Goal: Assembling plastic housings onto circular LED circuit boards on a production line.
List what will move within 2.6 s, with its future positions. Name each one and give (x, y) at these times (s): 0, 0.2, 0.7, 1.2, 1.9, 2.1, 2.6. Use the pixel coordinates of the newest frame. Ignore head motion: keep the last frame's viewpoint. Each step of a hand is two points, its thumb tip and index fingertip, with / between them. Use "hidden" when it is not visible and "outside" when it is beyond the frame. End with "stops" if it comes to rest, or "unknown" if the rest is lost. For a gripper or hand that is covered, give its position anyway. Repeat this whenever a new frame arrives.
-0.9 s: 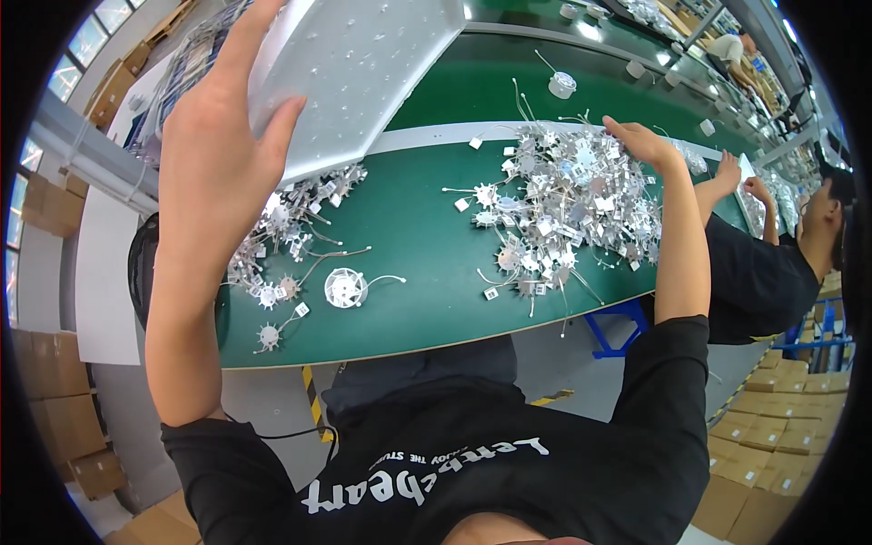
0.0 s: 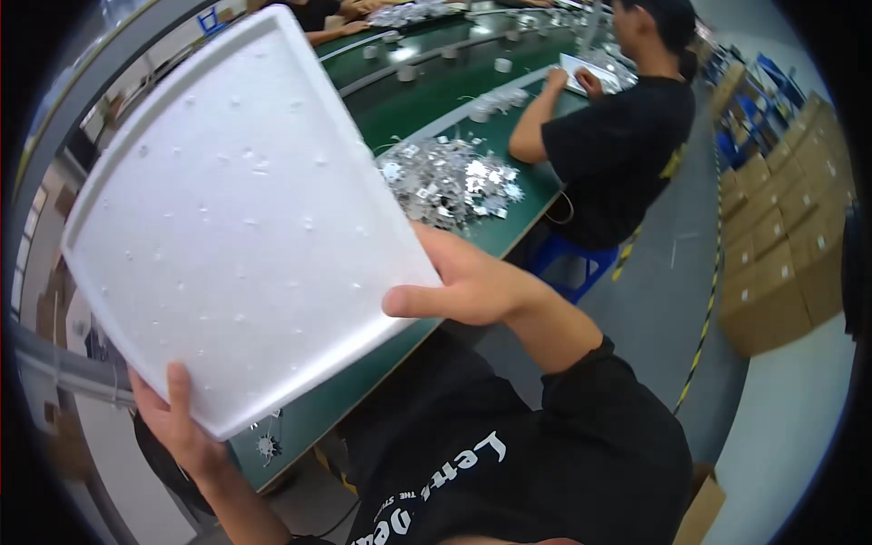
white foam tray: (248, 225) (347, 240) (687, 354) (658, 353) (683, 189) (679, 147) (674, 143)
left hand: (166, 362)/(144, 329) (240, 352)/(206, 302) (508, 370)/(511, 302) (437, 293)/(452, 250) (361, 330)/(364, 288) (348, 337)/(346, 297) (385, 310)/(386, 273)
right hand: (378, 283)/(345, 232) (501, 334)/(473, 295) (651, 402)/(652, 392) (626, 380)/(625, 382) (676, 212)/(672, 215) (679, 151)/(671, 167) (667, 196)/(659, 200)

